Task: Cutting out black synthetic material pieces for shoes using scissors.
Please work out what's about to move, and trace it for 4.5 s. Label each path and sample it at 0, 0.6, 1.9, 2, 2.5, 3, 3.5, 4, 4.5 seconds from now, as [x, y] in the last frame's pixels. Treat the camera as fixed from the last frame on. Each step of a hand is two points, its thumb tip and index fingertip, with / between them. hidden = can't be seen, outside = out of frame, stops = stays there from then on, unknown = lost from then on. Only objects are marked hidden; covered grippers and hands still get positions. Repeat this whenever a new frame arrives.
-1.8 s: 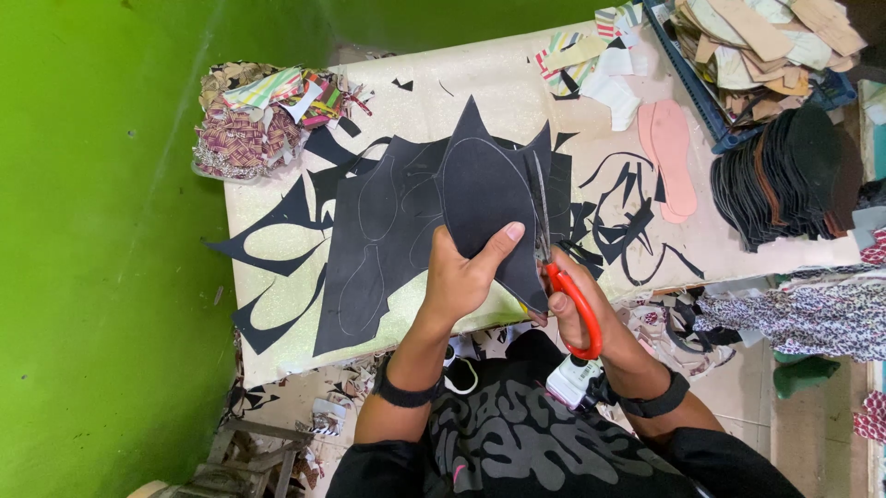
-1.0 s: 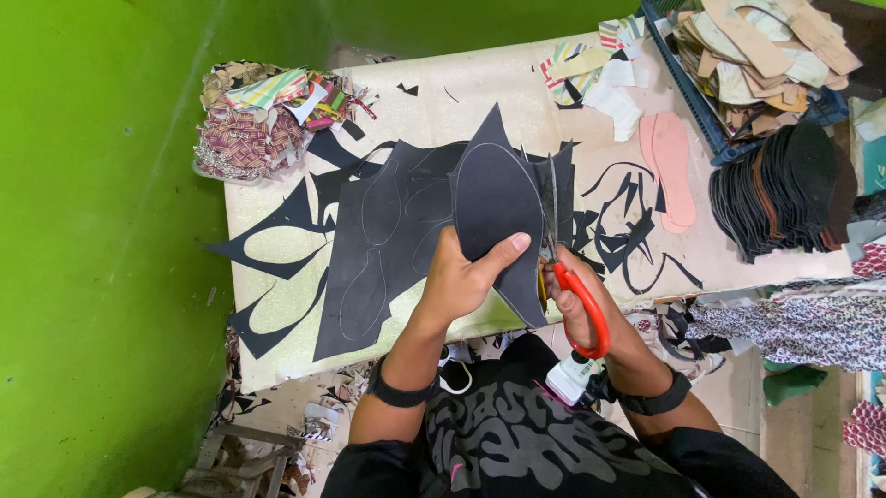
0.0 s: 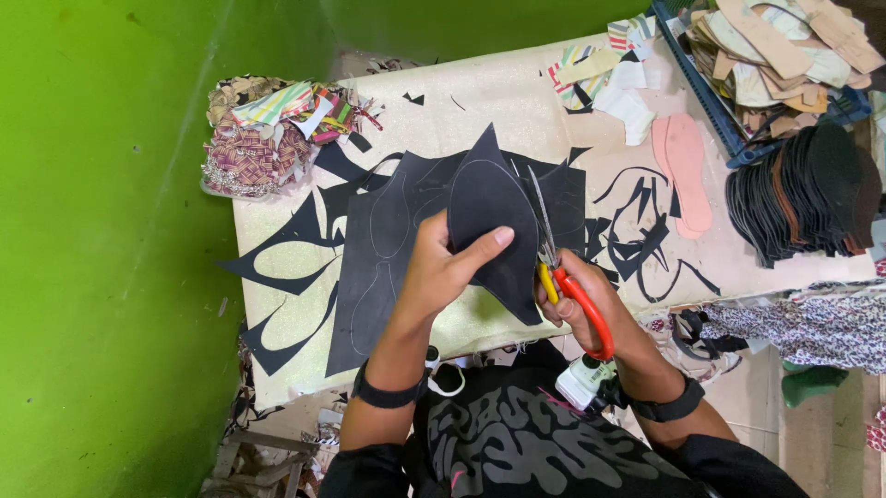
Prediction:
scissors with red and yellow handles: [552, 264] [593, 265] [723, 305] [737, 308] [765, 313] [775, 318] stops
black sole-shaped material piece: [494, 225] [545, 231] [693, 298] [701, 301] [723, 314] [734, 317] [735, 329] [737, 334] [728, 336]
left hand: [505, 232]/[507, 221] [561, 214]/[556, 219] [716, 279]/[706, 283] [726, 282]/[715, 286] [751, 295]/[735, 295] [757, 278]/[742, 279] [761, 286]/[743, 295] [767, 292]/[750, 300] [757, 293]/[726, 308]
right hand: [563, 305]/[546, 292] [611, 311]/[570, 272] [769, 355]/[695, 321] [787, 367]/[700, 320] [819, 379]/[722, 323] [828, 386]/[736, 335] [839, 386]/[723, 332] [827, 383]/[702, 314] [847, 398]/[713, 289]

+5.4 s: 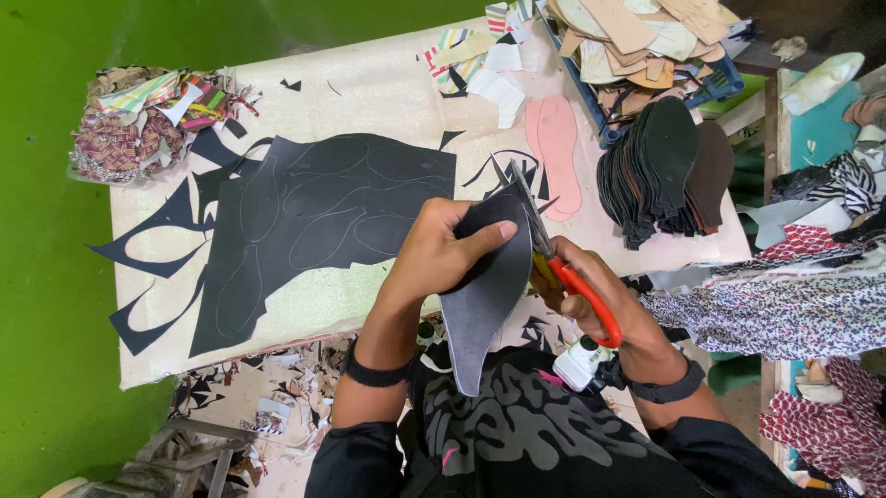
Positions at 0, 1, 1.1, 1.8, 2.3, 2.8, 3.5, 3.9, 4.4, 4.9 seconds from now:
scissors with red and yellow handles: [548, 252] [534, 248] [534, 249] [534, 233] [535, 207] [547, 210] [525, 228] [520, 243] stops
black sole-shaped material piece: [486, 275] [461, 274] [460, 274] [466, 256] [480, 163] [483, 184] [445, 186] [427, 210] stops
left hand: [510, 228]/[491, 248] [496, 232]/[487, 247] [496, 232]/[489, 245] [481, 206]/[498, 207] [382, 222]/[474, 169] [458, 241]/[478, 227] [474, 221]/[466, 191] [491, 191]/[480, 181] [498, 191]/[499, 195] [497, 196]/[501, 203]
right hand: [575, 313]/[540, 274] [570, 308]/[525, 261] [575, 302]/[526, 270] [567, 286]/[525, 252] [537, 252]/[516, 232] [557, 250]/[525, 232] [507, 260]/[512, 247] [507, 288]/[512, 264] [545, 309]/[499, 245] [531, 302]/[506, 245]

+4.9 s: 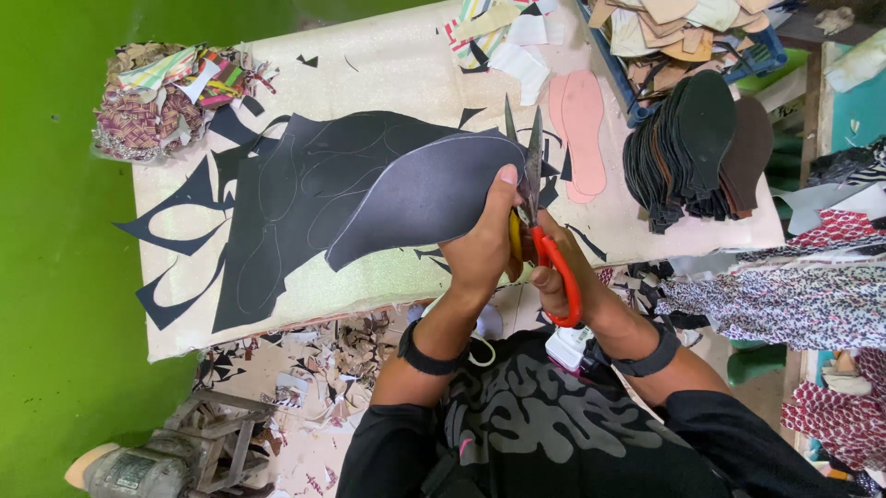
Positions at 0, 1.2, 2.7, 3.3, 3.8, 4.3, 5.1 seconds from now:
black sole-shaped material piece: [429, 192] [428, 191] [422, 170] [422, 171] [427, 167] [426, 154] [426, 160]
left hand: [506, 173]/[509, 180] [510, 182]/[508, 188] [500, 193]/[490, 193] [497, 204]/[487, 194] [494, 197]/[485, 181] [495, 186]/[482, 173] [497, 195]/[480, 176]
right hand: [540, 283]/[515, 226] [568, 285]/[510, 232] [572, 293]/[523, 244] [565, 290]/[531, 252] [570, 292]/[528, 252] [555, 300]/[520, 252] [550, 304]/[513, 247]

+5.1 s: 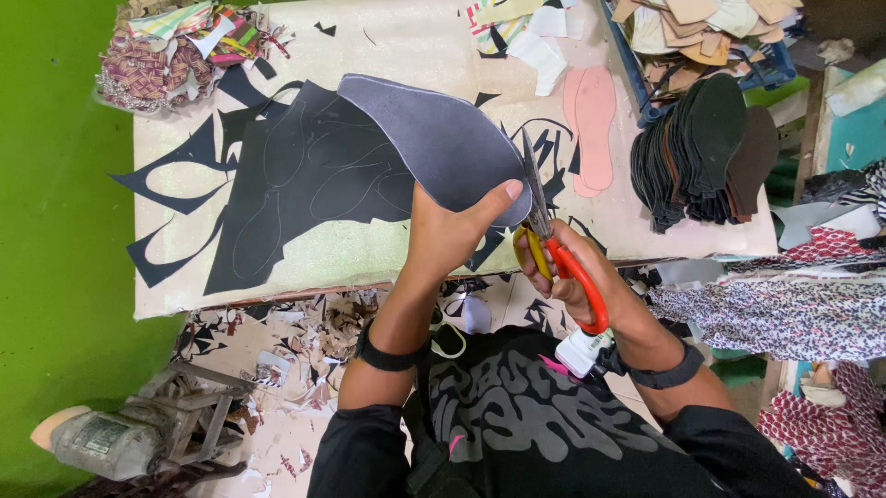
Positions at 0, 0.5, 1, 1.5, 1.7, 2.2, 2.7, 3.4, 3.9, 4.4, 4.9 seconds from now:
scissors with red and yellow handles: [544, 232] [545, 232] [546, 233] [545, 234] [543, 234] [517, 220] [471, 188] [414, 167] [416, 133] [426, 143] [400, 157]
black sole-shaped material piece: [444, 144] [448, 144] [455, 143] [464, 149] [460, 149] [440, 143] [403, 125] [351, 108] [346, 120] [362, 128] [327, 118]
left hand: [514, 186]/[498, 165] [514, 191]/[501, 171] [515, 197]/[500, 174] [519, 209]/[511, 190] [513, 210]/[506, 189] [490, 203]/[481, 191] [448, 180]/[442, 165] [388, 165]/[383, 146] [374, 176]/[375, 150] [377, 185]/[376, 153] [350, 133]/[349, 127]
right hand: [560, 299]/[520, 242] [559, 288]/[524, 247] [544, 262]/[528, 248] [572, 281]/[523, 250] [567, 282]/[525, 258] [536, 264]/[504, 238] [474, 223]/[462, 212] [414, 205]/[423, 202] [408, 174]/[414, 160] [395, 181]/[407, 142] [383, 193]/[395, 174]

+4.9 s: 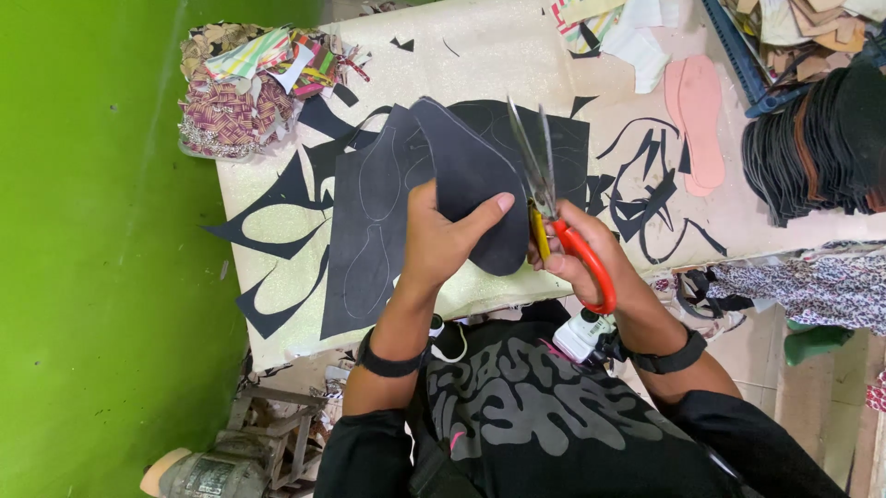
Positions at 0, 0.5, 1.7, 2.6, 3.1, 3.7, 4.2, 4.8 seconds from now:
scissors with red and yellow handles: [550, 214] [537, 232] [534, 232] [531, 230] stops
black sole-shaped material piece: [475, 181] [458, 173] [462, 179] [466, 185] [466, 187] [469, 191] [469, 193] [472, 198]
left hand: [504, 198]/[498, 188] [495, 188]/[486, 177] [498, 190]/[489, 181] [499, 197]/[490, 185] [496, 201]/[488, 189] [492, 208]/[486, 197] [492, 209]/[487, 197] [493, 215]/[488, 202]
right hand: [546, 262]/[532, 226] [565, 285]/[512, 237] [555, 286]/[536, 252] [552, 292]/[522, 240] [547, 296]/[513, 238] [555, 295]/[518, 252] [555, 289]/[533, 261] [554, 293]/[508, 246]

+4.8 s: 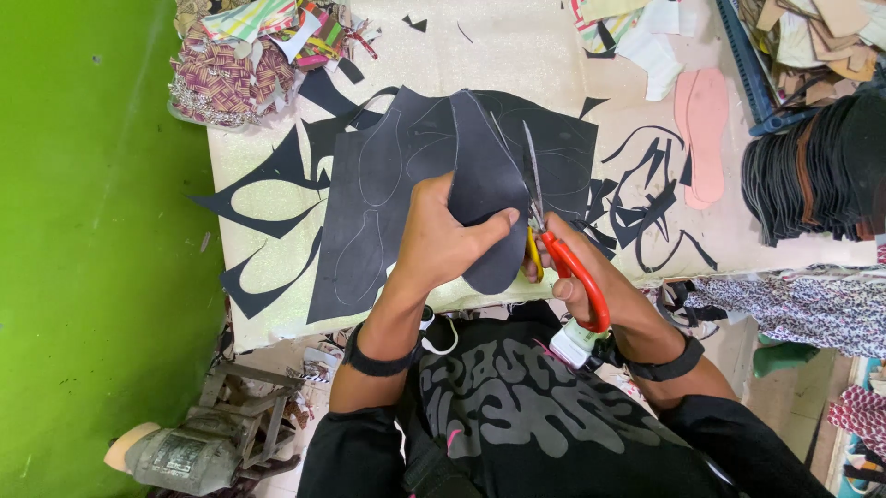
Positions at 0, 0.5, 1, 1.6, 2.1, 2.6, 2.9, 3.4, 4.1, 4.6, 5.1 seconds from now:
scissors with red and yellow handles: [541, 227] [581, 196] [563, 222] [591, 235] [568, 241] [566, 241] [563, 241] [559, 244] [553, 242] stops
black sole-shaped material piece: [489, 191] [496, 195] [493, 194] [493, 201] [508, 212] [506, 213] [506, 213] [508, 224] [507, 229] [507, 239] [501, 239]
left hand: [509, 211]/[504, 197] [519, 216]/[511, 195] [505, 187]/[505, 169] [499, 177]/[487, 182] [524, 196]/[506, 198] [519, 190]/[507, 195] [518, 188]/[511, 192] [523, 197]/[506, 203] [522, 202]/[509, 207] [516, 203]/[516, 210] [504, 184]/[490, 220]
right hand: [567, 296]/[518, 244] [582, 248]/[548, 211] [550, 266]/[562, 239] [605, 289]/[566, 230] [604, 299]/[549, 261] [603, 300]/[542, 256] [593, 297]/[543, 267] [584, 302]/[540, 268] [572, 298]/[532, 256] [564, 297]/[526, 253] [566, 304]/[537, 265]

